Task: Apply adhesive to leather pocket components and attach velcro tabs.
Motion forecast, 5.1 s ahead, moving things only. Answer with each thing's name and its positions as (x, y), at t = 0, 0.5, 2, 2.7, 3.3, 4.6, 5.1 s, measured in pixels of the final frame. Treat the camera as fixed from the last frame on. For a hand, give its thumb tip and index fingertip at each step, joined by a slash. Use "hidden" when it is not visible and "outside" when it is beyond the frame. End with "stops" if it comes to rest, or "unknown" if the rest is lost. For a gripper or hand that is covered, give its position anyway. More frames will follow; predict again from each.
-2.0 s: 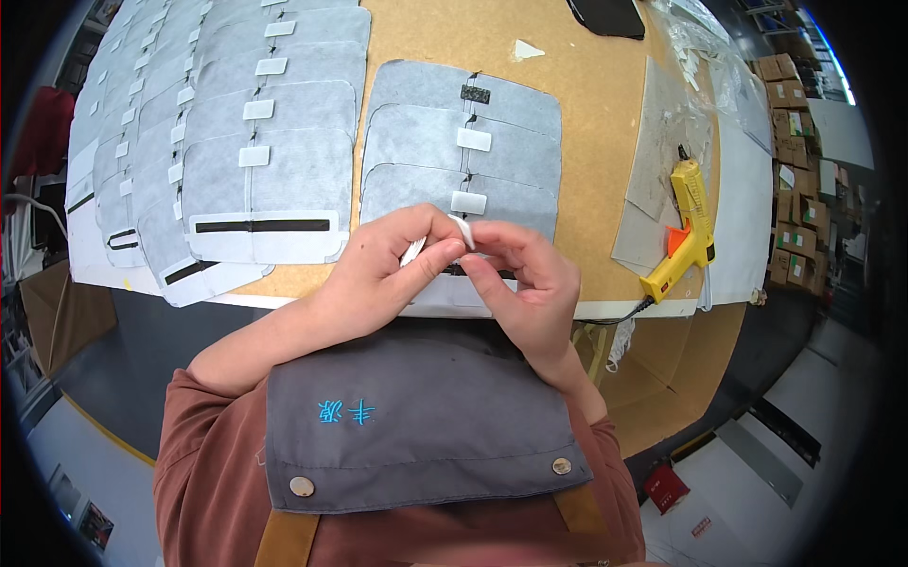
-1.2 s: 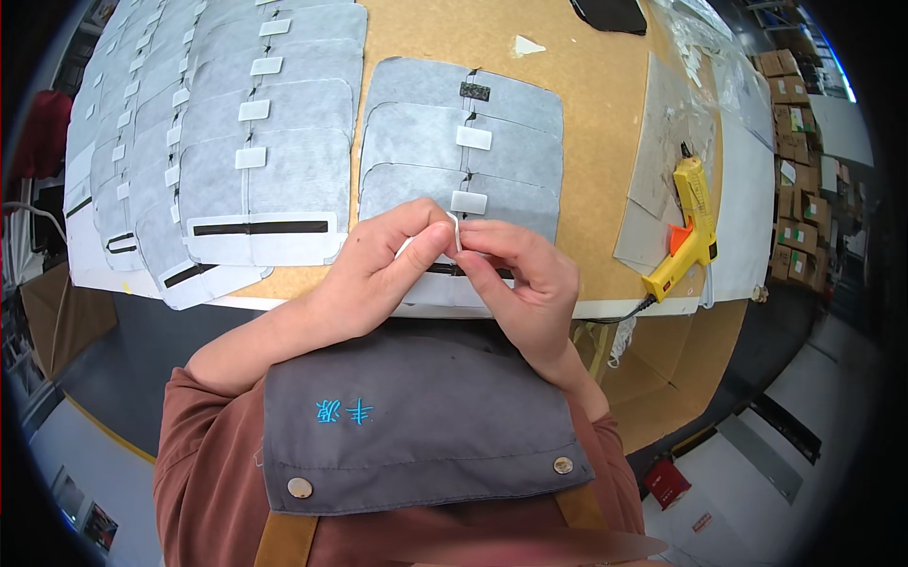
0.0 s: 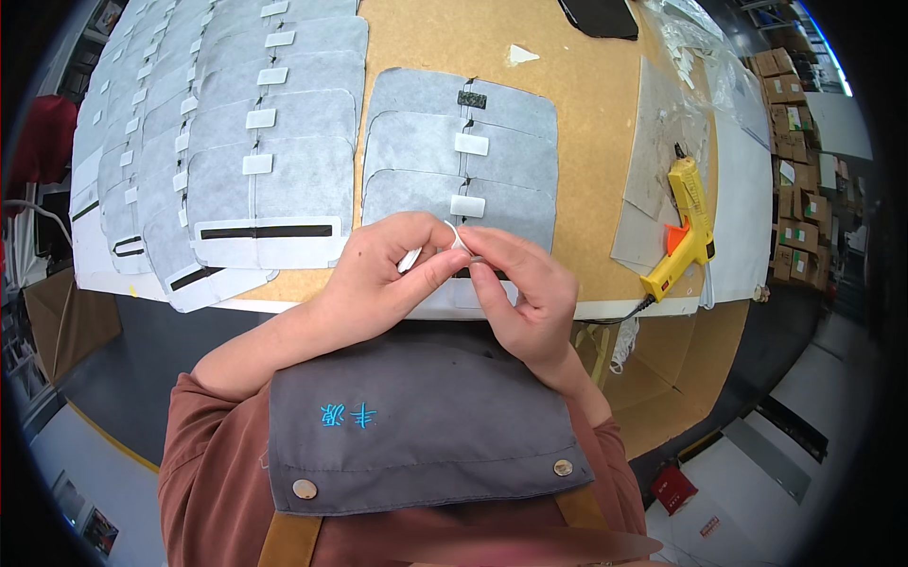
white velcro tab: (455, 235) (490, 169) (475, 97) stops
bunch of white tabs: (409, 259) (379, 216) (424, 141) hidden hidden (347, 242) (366, 80)
left hand: (462, 258)/(452, 260) (414, 220)/(399, 224) (434, 126)/(467, 99) (421, 132)/(464, 102) (431, 128)/(454, 102) (364, 237)/(358, 215) (389, 96)/(368, 65)
right hand: (475, 263)/(469, 233) (511, 172)/(520, 177) (483, 142)/(488, 104) (481, 140)/(481, 105) (477, 137)/(481, 101) (478, 122)/(489, 71) (507, 136)/(530, 106)

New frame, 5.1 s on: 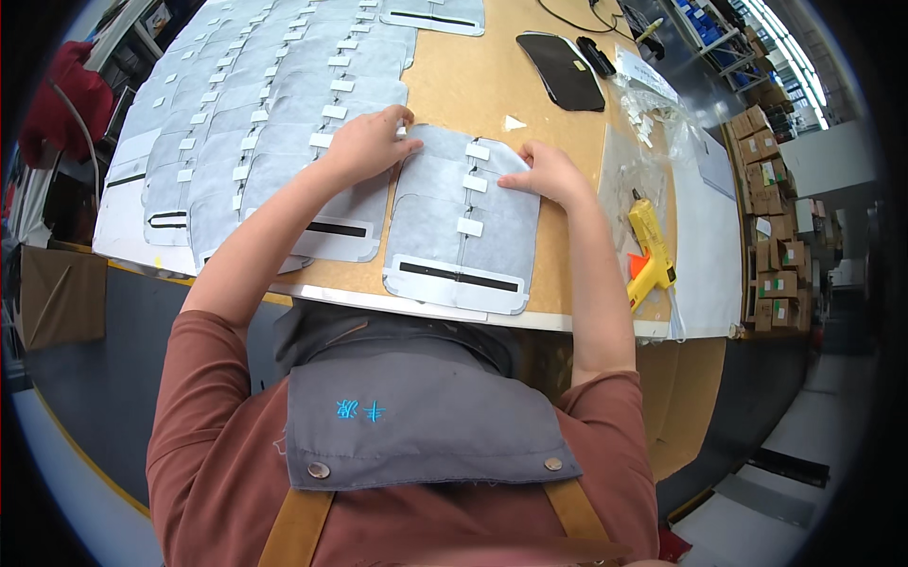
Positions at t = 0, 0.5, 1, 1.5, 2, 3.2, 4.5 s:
white velcro tab: (478, 150) (479, 148) (485, 158) (474, 87) (433, 15) stops
bunch of white tabs: (402, 130) (382, 129) (396, 188) (378, 123) hidden (342, 93) (312, 114)
stack of gray panels with white tabs: (465, 217) (463, 218) (465, 228) (459, 159) (424, 56) stops
left hand: (418, 144)/(403, 120) (412, 142)/(396, 119) (418, 200)/(398, 200) (408, 132)/(383, 136) (388, 31)/(372, 43) (342, 101)/(356, 91) (333, 117)/(345, 106)
right hand: (501, 185)/(520, 164) (511, 208)/(530, 163) (521, 221)/(557, 182) (519, 174)/(519, 136) (471, 53)/(468, 40) (409, 103)/(404, 85) (403, 103)/(401, 83)

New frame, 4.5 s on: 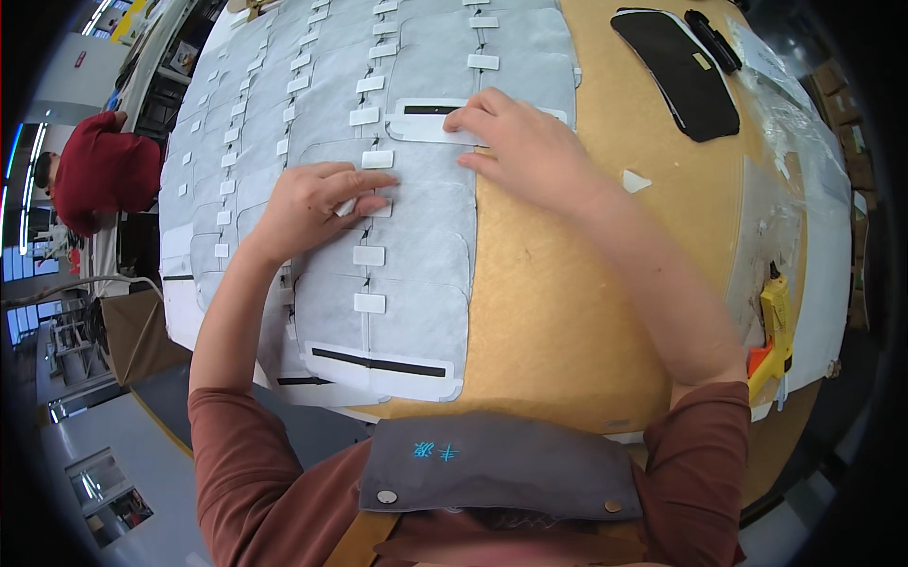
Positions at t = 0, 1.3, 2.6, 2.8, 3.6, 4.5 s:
bunch of white tabs: (346, 207) (311, 240) (406, 414) (434, 424) hidden hidden
gray zipper-slot pocket panel: hidden hidden (675, 105) (622, 163) (555, 389) (573, 339)
gray zipper-slot pocket panel: hidden hidden (667, 50) (646, 92) (680, 112) (664, 94)
left hand: (376, 202)/(387, 185) (364, 234)/(361, 222) (440, 383)/(457, 385) (480, 383)/(492, 405) (485, 355)/(456, 371) (486, 319)/(468, 290)
right hand: (468, 159)/(459, 129) (480, 137)/(477, 116) (745, 66)/(731, 34) (715, 123)/(682, 106) (649, 352)/(628, 322) (671, 76)/(681, 58)

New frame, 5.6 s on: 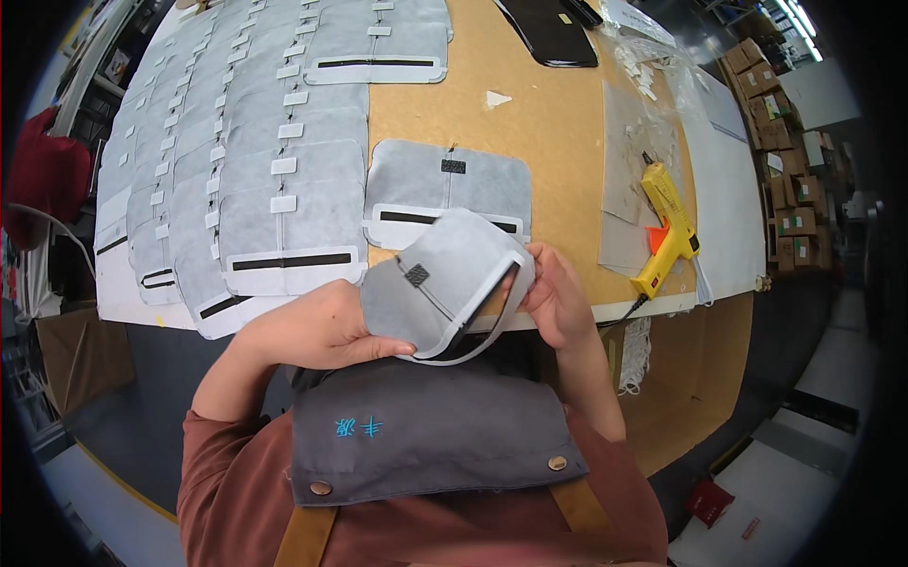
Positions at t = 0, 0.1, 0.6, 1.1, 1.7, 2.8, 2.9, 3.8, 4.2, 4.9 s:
gray zipper-slot pocket panel: (450, 191) (450, 191) (450, 191) (450, 191) (467, 166) stops
gray zipper-slot pocket panel: (447, 283) (448, 291) (443, 223) (446, 235) (460, 233) (459, 221) stops
gray zipper-slot pocket panel: hidden hidden hidden hidden hidden (513, 4) (514, 5) (525, 17) (631, 19) (565, 60)
gray zipper-slot pocket panel: hidden hidden hidden hidden hidden hidden hidden (475, 61) (520, 44) (518, 39)
left hand: (408, 346)/(404, 336) (396, 357)/(389, 340) (372, 219)/(344, 239) (372, 224)/(347, 213) (399, 202)/(374, 203) (378, 170)/(376, 172) (379, 169)/(376, 173) (422, 63)/(398, 34) (479, 10)/(458, 19) (512, 202)/(516, 172)
right hand: (551, 250)/(513, 253) (536, 243)/(516, 243) (506, 237)/(534, 255) (515, 239)/(545, 211) (518, 184)/(543, 160) (528, 21)/(539, 31) (532, 22)/(541, 31) outside outside (628, 76)/(589, 47)

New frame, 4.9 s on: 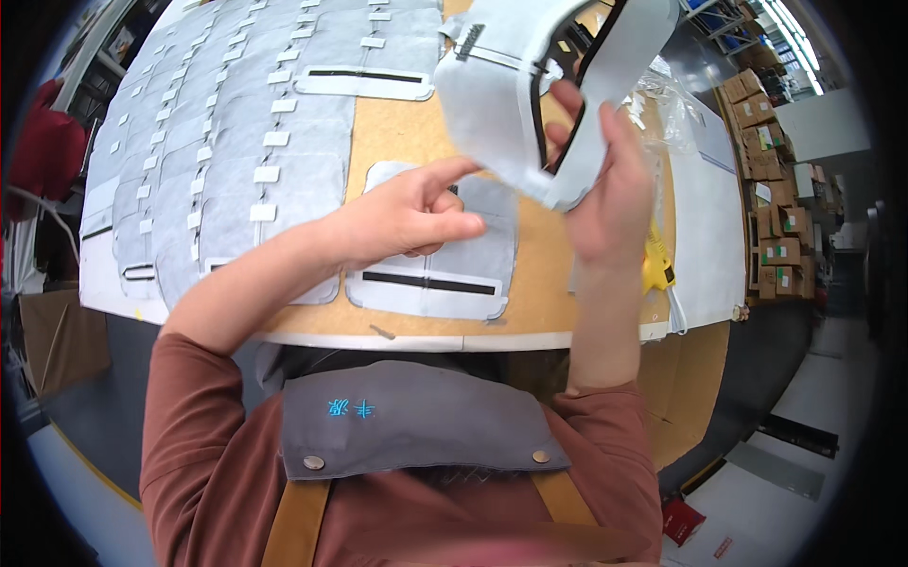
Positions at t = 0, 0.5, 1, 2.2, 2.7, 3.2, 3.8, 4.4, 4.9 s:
gray zipper-slot pocket panel: (546, 92) (437, 331) (426, 290) stops
yellow hot glue gun: (657, 264) (657, 264) (657, 264) (657, 264) (657, 264) (657, 264) (647, 250) (694, 267) (632, 298)
left hand: (482, 230)/(491, 198) (383, 348)/(390, 335) (365, 256)/(341, 261) (382, 188)/(354, 188) (371, 184)/(350, 182) (369, 284)/(377, 302) (370, 304)/(390, 303) (388, 320)/(397, 320) (375, 318)/(378, 306)
right hand: (610, 111)/(574, 78) (555, 302)/(508, 275) (492, 316)/(494, 313) (438, 343)/(435, 297) (465, 381)/(465, 300) (638, 437)/(597, 418) (615, 283)/(627, 303) (650, 311)/(658, 296) (612, 359)/(608, 299)

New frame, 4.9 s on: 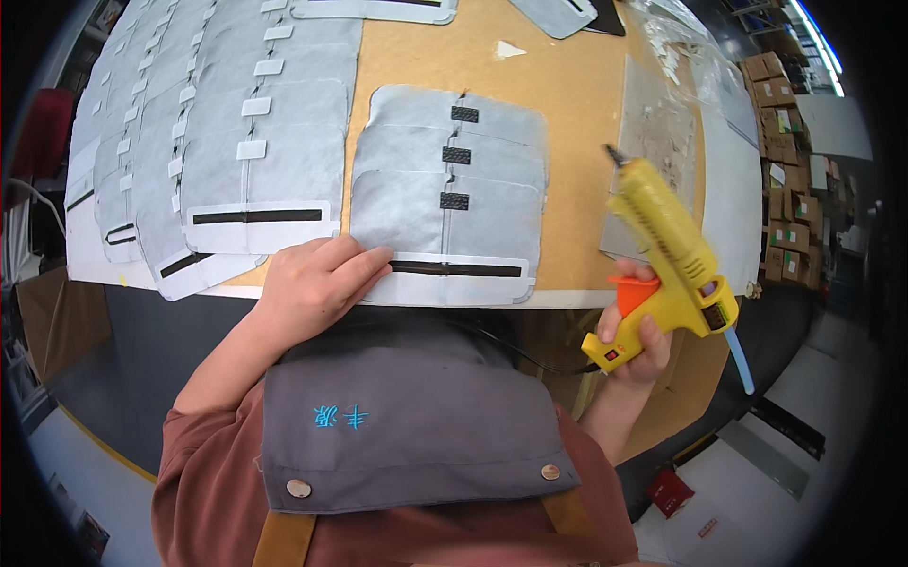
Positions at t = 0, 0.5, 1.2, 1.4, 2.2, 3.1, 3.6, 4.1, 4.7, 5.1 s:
yellow hot glue gun: (670, 259) (567, 280) (561, 276) (555, 276) (554, 270) (568, 274) (565, 281) (556, 280) (567, 283) (555, 276)
right hand: (645, 326)/(641, 258) (561, 342)/(556, 281) (549, 340)/(550, 279) (547, 338)/(550, 277) (545, 326)/(548, 269) (566, 325)/(560, 279) (560, 336)/(557, 284) (548, 336)/(549, 278) (558, 339)/(561, 284) (544, 331)/(544, 274)

